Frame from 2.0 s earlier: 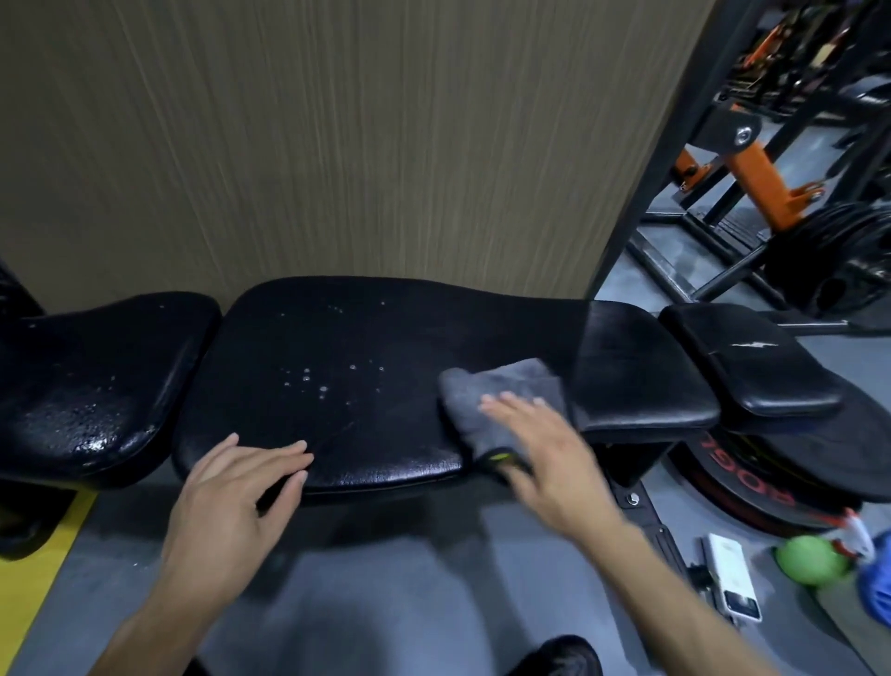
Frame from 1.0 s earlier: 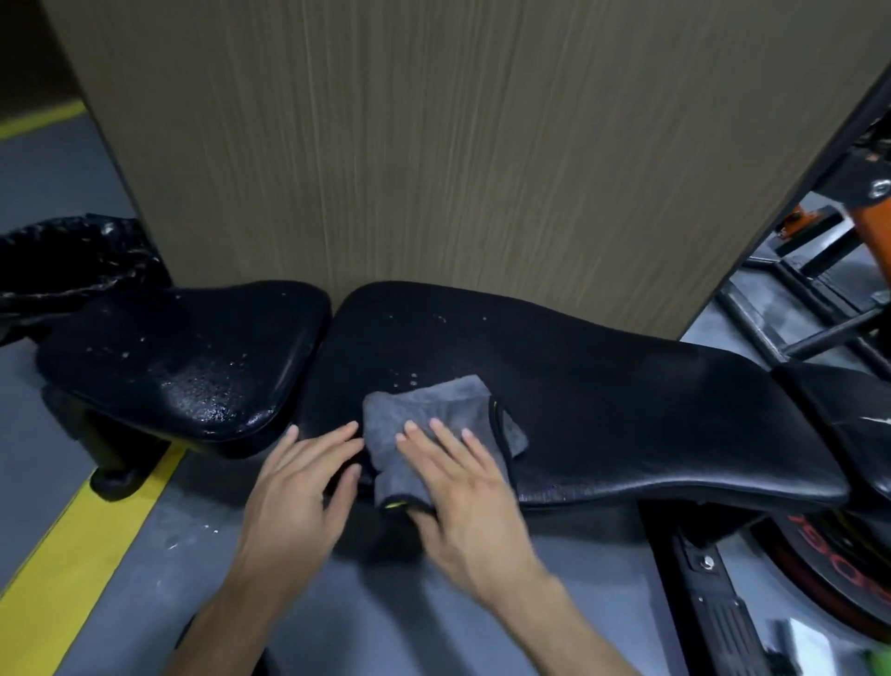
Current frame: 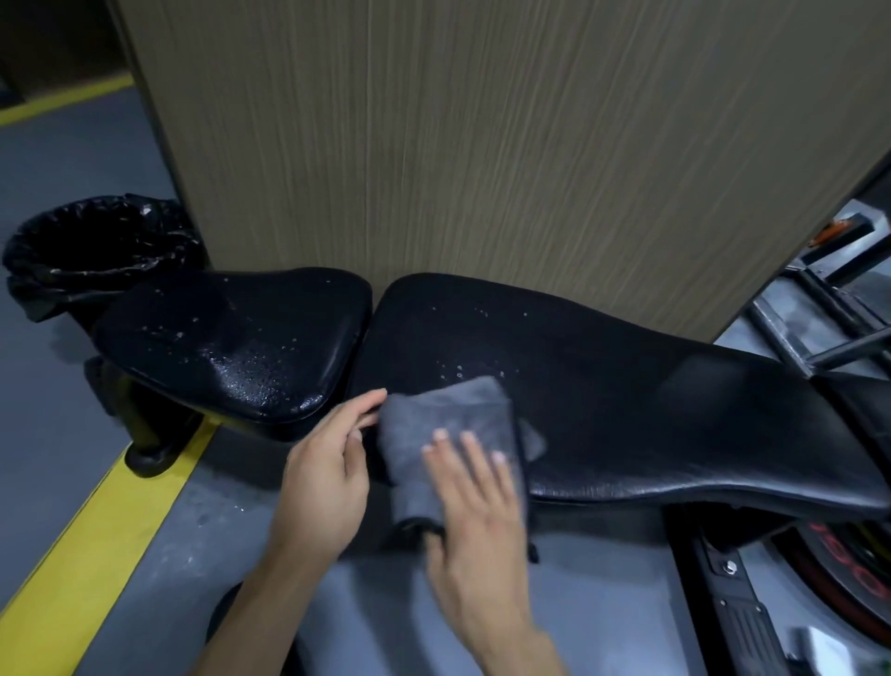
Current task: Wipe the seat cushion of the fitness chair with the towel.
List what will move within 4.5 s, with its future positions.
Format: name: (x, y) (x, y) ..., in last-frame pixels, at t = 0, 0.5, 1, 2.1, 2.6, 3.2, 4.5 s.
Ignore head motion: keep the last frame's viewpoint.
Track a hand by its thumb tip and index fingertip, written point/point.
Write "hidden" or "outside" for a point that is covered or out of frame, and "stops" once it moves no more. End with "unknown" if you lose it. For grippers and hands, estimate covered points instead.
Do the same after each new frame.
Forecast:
gray towel: (454, 449) (608, 395) (623, 364) (533, 366) (499, 335) (532, 299) (430, 270)
left hand: (345, 436)/(380, 391) (354, 437)/(392, 397) (364, 429)/(392, 401) (359, 415)/(387, 374) (408, 395)/(417, 380) (408, 373)/(426, 357) (346, 326)/(361, 320)
right hand: (435, 541)/(436, 446) (598, 462)/(609, 410) (627, 418)/(634, 384) (579, 416)/(553, 367) (531, 371)/(510, 332) (548, 325)/(543, 303) (457, 287)/(450, 264)

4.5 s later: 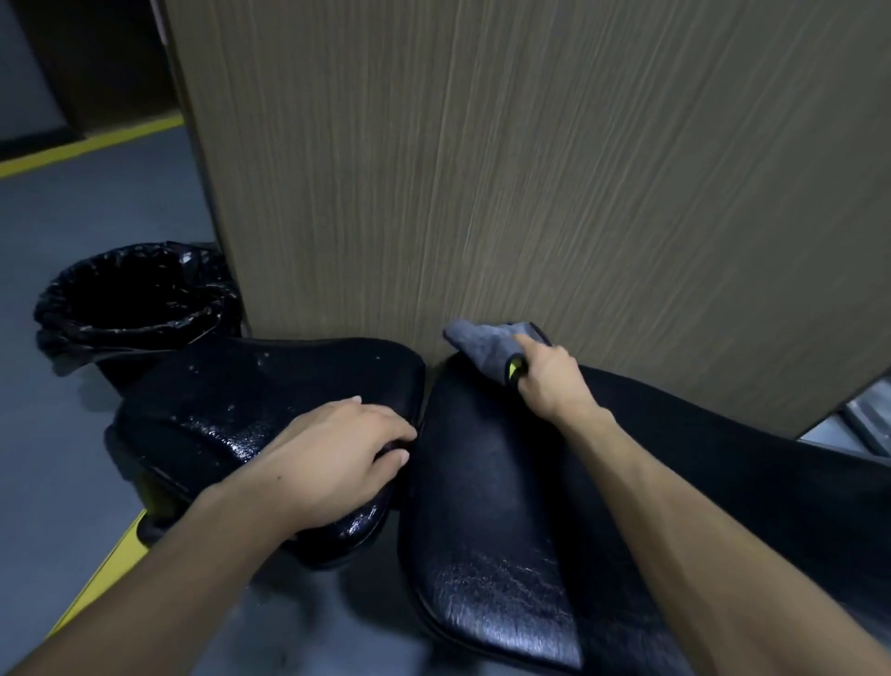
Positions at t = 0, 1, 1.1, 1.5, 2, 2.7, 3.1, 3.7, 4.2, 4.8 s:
gray towel: (493, 348) (459, 406) (461, 414) (441, 493) (448, 550) (523, 603) (466, 588) (439, 557) (464, 554) (414, 532)
left hand: (409, 439)/(424, 424) (344, 451)/(379, 426) (338, 459)/(374, 434) (304, 480)/(346, 450) (338, 530)/(373, 498) (317, 617)/(342, 551) (215, 611)/(261, 547) (225, 443)/(272, 414) (153, 491)/(209, 456) (62, 458)/(127, 419)
right hand: (526, 373)/(516, 343) (481, 448)/(460, 398) (444, 457)/(421, 397) (423, 590)/(395, 505) (445, 657)/(399, 561) outside/(498, 609) outside/(419, 624) outside/(391, 570) (403, 662)/(423, 553) (345, 591)/(383, 481)

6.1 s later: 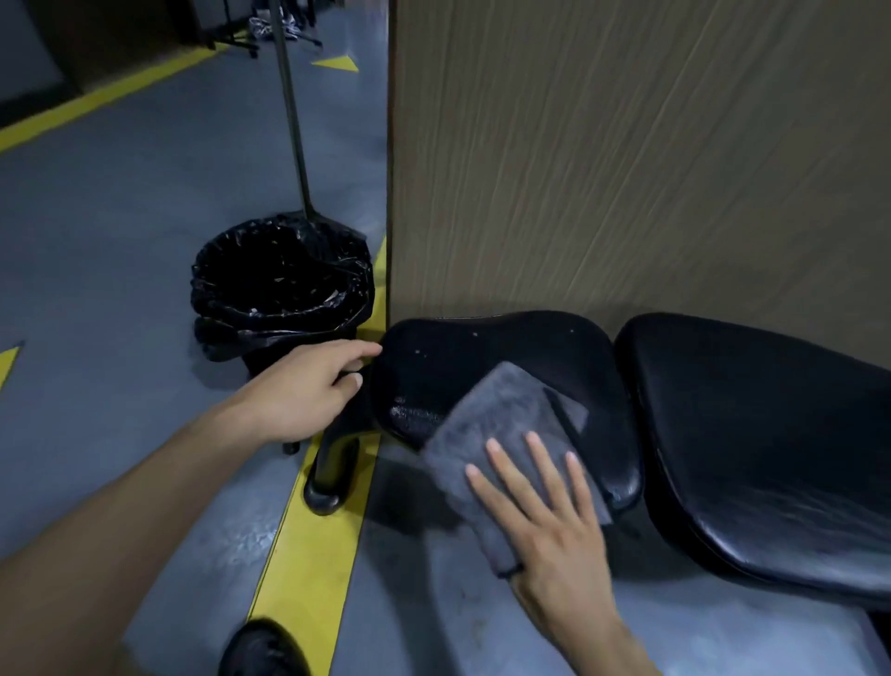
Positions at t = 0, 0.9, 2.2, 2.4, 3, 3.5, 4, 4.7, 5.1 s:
gray towel: (508, 453) (398, 376) (388, 339) (514, 311) (516, 307) (575, 312) (578, 320) (517, 401) (503, 327)
left hand: (358, 371)/(382, 339) (334, 362)/(352, 348) (305, 277)/(331, 297) (328, 283)/(356, 312) (366, 290)/(381, 321) (373, 296)/(383, 322) (377, 297)/(385, 326) (368, 309)/(377, 330) (355, 316)/(368, 332)
right hand: (511, 541)/(479, 462) (408, 447)/(372, 381) (411, 387)/(368, 343) (520, 338)/(501, 303) (494, 322)/(493, 309) (588, 333)/(582, 299) (585, 351)/(576, 313) (523, 491)/(493, 403) (483, 367)/(477, 311)

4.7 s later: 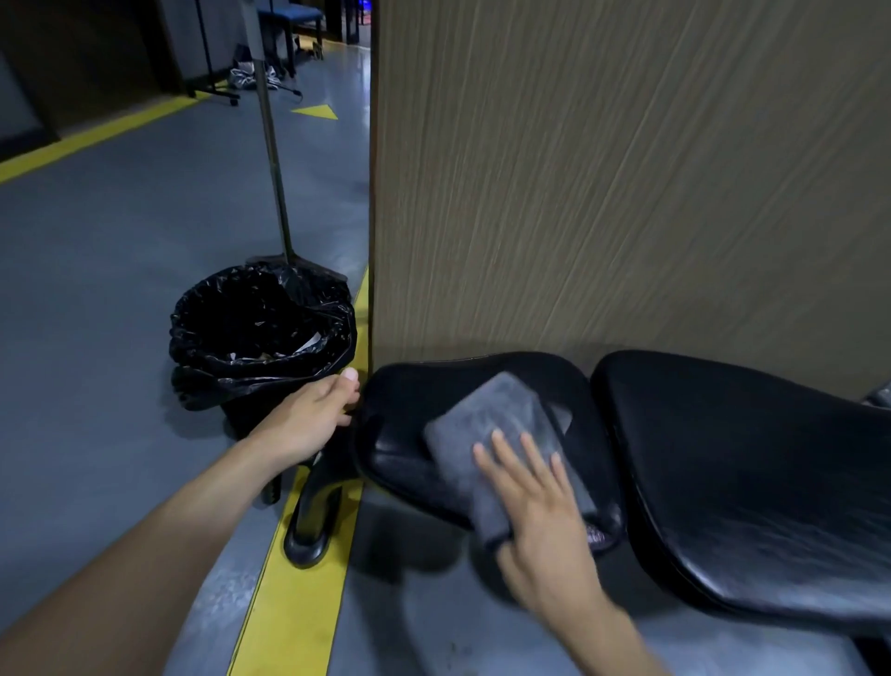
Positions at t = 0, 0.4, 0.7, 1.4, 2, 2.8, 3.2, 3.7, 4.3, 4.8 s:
gray towel: (501, 449) (485, 374) (454, 415) (521, 365) (391, 363) (386, 358) (384, 359) (374, 357) (373, 345) (350, 366)
left hand: (355, 363)/(362, 380) (343, 370)/(354, 382) (340, 357)/(351, 375) (328, 356)/(344, 373) (291, 357)/(314, 370) (333, 380)/(348, 397) (321, 381)/(338, 393) (331, 379)/(348, 392) (323, 371)/(326, 407) (297, 348)/(305, 382)
right hand: (511, 540)/(479, 451) (467, 414)/(459, 358) (485, 481)/(450, 409) (527, 392)/(517, 356) (408, 379)/(396, 360) (395, 355)/(390, 355) (398, 361)/(390, 358) (373, 369)/(386, 351) (383, 337)/(395, 343) (349, 367)/(354, 368)

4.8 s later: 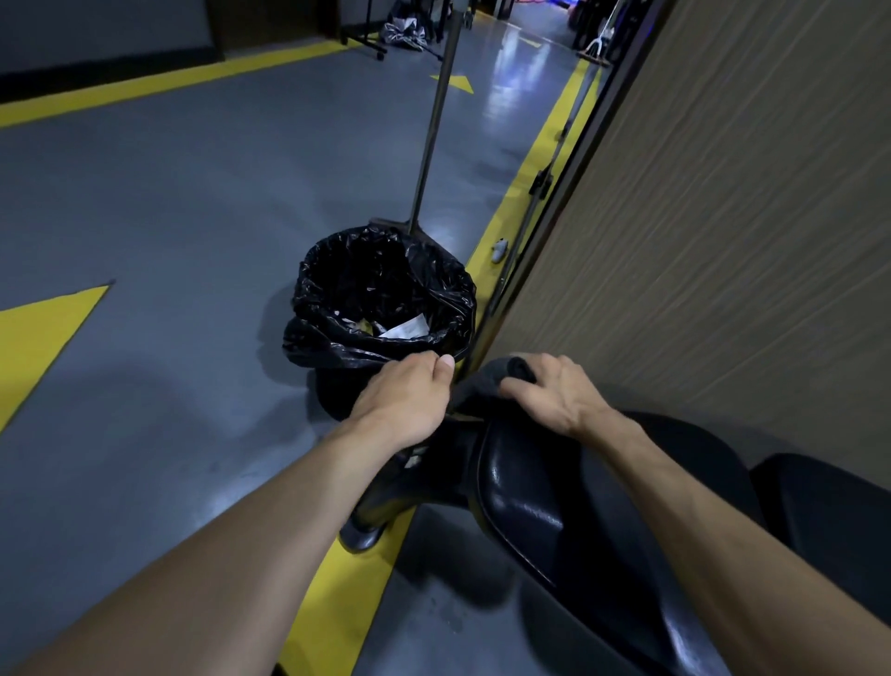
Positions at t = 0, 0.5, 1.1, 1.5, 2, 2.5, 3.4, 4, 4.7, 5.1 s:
gray towel: (494, 385) (463, 437) (451, 499) (516, 558) (579, 627) (589, 617) outside outside outside outside
left hand: (447, 349)/(441, 388) (417, 338)/(414, 373) (395, 348)/(406, 369) (471, 431)/(474, 444) (515, 460)/(508, 463) (536, 463)/(523, 460) (682, 554)/(628, 568) (709, 589)/(660, 590) (682, 569)/(621, 564) (700, 559)/(627, 554)
right hand: (495, 387)/(495, 387) (459, 480)/(457, 470) (461, 590)/(472, 557) outside/(528, 647) outside outside outside outside outside outside

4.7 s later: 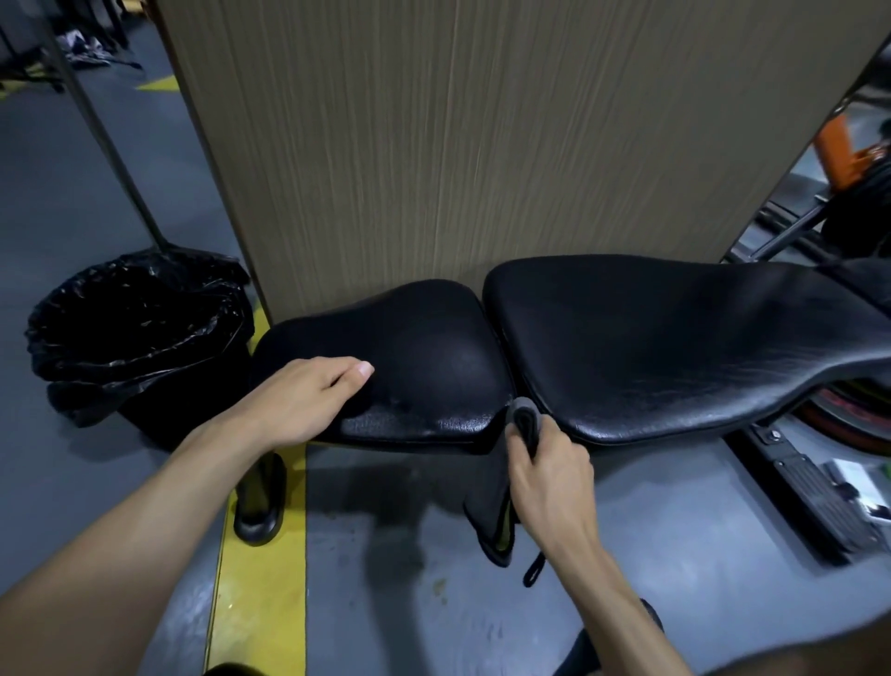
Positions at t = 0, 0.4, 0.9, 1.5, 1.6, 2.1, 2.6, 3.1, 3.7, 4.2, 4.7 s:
gray towel: (501, 481) (509, 458) (546, 316) (471, 251) (472, 246) (440, 255) (402, 264) (322, 290) (252, 311) (401, 265) (502, 351)
left hand: (368, 362)/(359, 389) (377, 349)/(361, 380) (392, 331)/(385, 353) (398, 318)/(398, 339) (395, 316)/(399, 332) (373, 306)/(385, 309) (328, 304)/(345, 306) (307, 321)/(321, 329) (273, 352)/(285, 331) (309, 358)/(308, 318) (398, 358)/(408, 323)
right hand: (515, 423)/(523, 446) (528, 386)/(541, 407) (561, 296)/(567, 278) (464, 248)/(480, 255) (467, 247)/(482, 251) (434, 265)/(452, 264) (400, 268)/(409, 272) (315, 294)/(320, 292) (270, 309)/(265, 311) (416, 276)/(422, 280) (517, 408)/(505, 375)

